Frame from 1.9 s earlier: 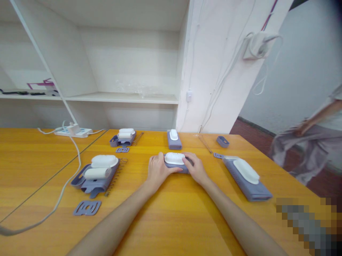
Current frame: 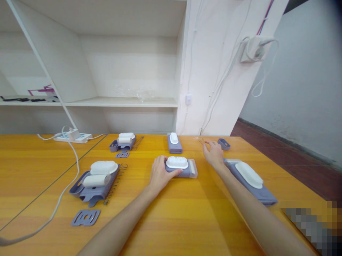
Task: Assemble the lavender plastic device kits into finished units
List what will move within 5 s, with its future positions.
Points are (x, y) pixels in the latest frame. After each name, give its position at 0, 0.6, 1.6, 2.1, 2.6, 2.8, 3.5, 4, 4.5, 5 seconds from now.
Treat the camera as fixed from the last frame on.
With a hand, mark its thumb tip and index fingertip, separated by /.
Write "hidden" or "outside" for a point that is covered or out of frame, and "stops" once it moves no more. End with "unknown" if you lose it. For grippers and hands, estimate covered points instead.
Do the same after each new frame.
lavender device body with white oval top: (179, 166) (178, 165) (173, 160) stops
long metal coil spring: (203, 145) (201, 149) (191, 171) (186, 179) (195, 178) (183, 186) (208, 166) (204, 168) (208, 167) (206, 170)
flat lavender slotted plate: hidden (220, 161) (217, 175) (216, 175) (210, 174) (194, 177) (187, 183) (187, 180) (186, 179) (184, 174)
left hand: (180, 170)/(169, 161) (179, 168)/(169, 160) (173, 163)/(166, 154) (175, 167)/(172, 157) (173, 167)/(172, 159) (173, 167)/(172, 161) (192, 195)/(185, 186) (182, 180)/(184, 180) (187, 185)/(182, 177) (181, 173)/(181, 170)
right hand: (205, 145)/(205, 142) (197, 156)/(200, 156) (198, 175)/(189, 166) (193, 177)/(190, 176) (199, 179)/(199, 178) (190, 187)/(186, 180) (204, 164)/(203, 159) (194, 167)/(193, 167) (198, 165)/(196, 168) (193, 169)/(193, 169)

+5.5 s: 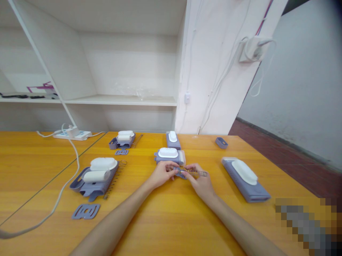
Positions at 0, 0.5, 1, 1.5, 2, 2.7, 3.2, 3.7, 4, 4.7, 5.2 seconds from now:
long metal coil spring: (195, 171) (190, 174) (193, 172) (193, 172) (192, 176) (192, 178) (193, 177) stops

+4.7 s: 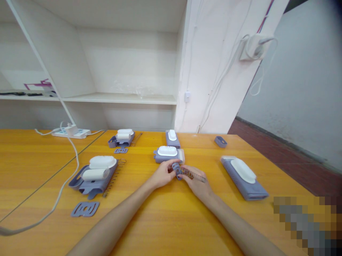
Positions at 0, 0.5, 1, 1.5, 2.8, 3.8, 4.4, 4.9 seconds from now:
long metal coil spring: (192, 175) (192, 174) (193, 173) (192, 174) (190, 171) (184, 168) (187, 172) (187, 159)

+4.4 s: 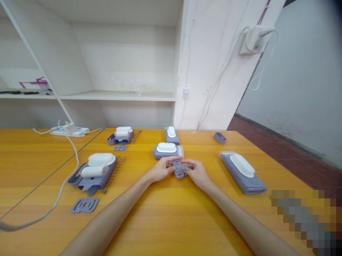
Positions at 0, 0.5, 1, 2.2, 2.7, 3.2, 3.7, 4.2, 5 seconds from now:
long metal coil spring: (186, 168) (186, 154) (185, 145) hidden hidden (218, 142) (187, 164) (199, 153) (189, 149)
flat lavender slotted plate: (178, 169) (177, 163) (174, 160) (206, 132) (206, 129) (205, 133) (177, 156) (207, 137) (195, 136)
hollow lavender oval end cap: (220, 137) (220, 137) (220, 137) (209, 137) (209, 138) (210, 136) (174, 167) (178, 166) (179, 167)
left hand: (181, 168)/(184, 158) (178, 165)/(178, 156) (175, 160)/(173, 156) (177, 159)/(176, 159) (177, 160)/(176, 159) (177, 160)/(175, 159) (184, 176)/(178, 155) (184, 173)/(180, 163) (183, 175)/(179, 162)
right hand: (180, 167)/(179, 164) (182, 164)/(179, 161) (189, 164)/(186, 157) (209, 140)/(211, 140) (210, 137)/(213, 139) (210, 138)/(211, 139) (184, 168)/(184, 173) (194, 147)/(191, 153) (184, 146)/(186, 144)

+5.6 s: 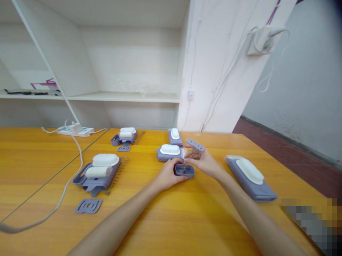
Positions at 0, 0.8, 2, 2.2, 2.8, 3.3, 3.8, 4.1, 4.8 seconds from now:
lavender device body with white oval top: (172, 153) (172, 153) (172, 153) (172, 153) (177, 156) (179, 158) stops
long metal coil spring: (190, 157) (188, 159) (182, 148) (162, 154) (150, 148) (151, 145) (151, 144) (148, 148) (160, 137)
flat lavender slotted plate: (195, 145) (192, 149) (182, 135) (153, 151) (138, 145) (139, 139) (139, 138) (136, 147) (158, 126)
hollow lavender oval end cap: (184, 171) (184, 171) (181, 162) (173, 157) (164, 152) (164, 152) (164, 152) (162, 152) (160, 151)
left hand: (189, 179)/(185, 164) (188, 179)/(185, 164) (184, 168)/(180, 157) (178, 160)/(172, 153) (169, 153)/(164, 150) (170, 155)/(165, 154) (170, 155)/(164, 153) (168, 153)/(162, 152) (166, 151)/(163, 150)
right hand: (186, 159)/(185, 146) (184, 163)/(183, 159) (194, 152)/(189, 152) (189, 160)/(189, 149) (184, 168)/(186, 154) (184, 169)/(185, 151) (184, 167)/(188, 150) (185, 168)/(188, 150) (186, 165)/(191, 148)

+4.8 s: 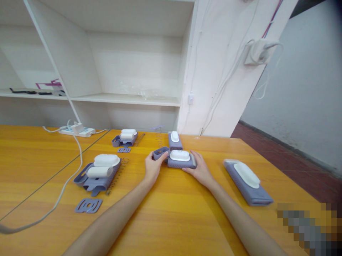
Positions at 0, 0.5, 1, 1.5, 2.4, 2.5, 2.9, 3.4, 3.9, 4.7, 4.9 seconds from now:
long metal coil spring: (161, 139) (153, 141) (158, 147) (157, 153) (161, 154) (163, 155) (162, 153) hidden hidden hidden hidden
flat lavender slotted plate: (159, 129) (160, 132) (170, 148) (168, 155) hidden hidden hidden hidden hidden hidden hidden
hollow lavender oval end cap: (160, 153) (147, 152) (145, 152) (144, 151) (154, 154) (155, 156) (154, 154) (161, 158) (160, 155) (163, 158) (164, 157)
left hand: (166, 153)/(163, 152) (145, 144)/(144, 147) (144, 143)/(143, 146) (146, 144)/(145, 146) (155, 147)/(156, 148) (156, 147)/(156, 149) (154, 145)/(154, 146) (161, 148)/(162, 150) (165, 153)/(162, 148) (173, 170)/(164, 146) (174, 168)/(163, 145)
right hand: (185, 167)/(190, 151) (185, 168)/(191, 151) (189, 163)/(195, 149) (190, 163)/(195, 149) (188, 167)/(191, 153) (189, 166)/(191, 153) (189, 166)/(191, 153) (187, 168)/(189, 155) (184, 172)/(185, 155) stops

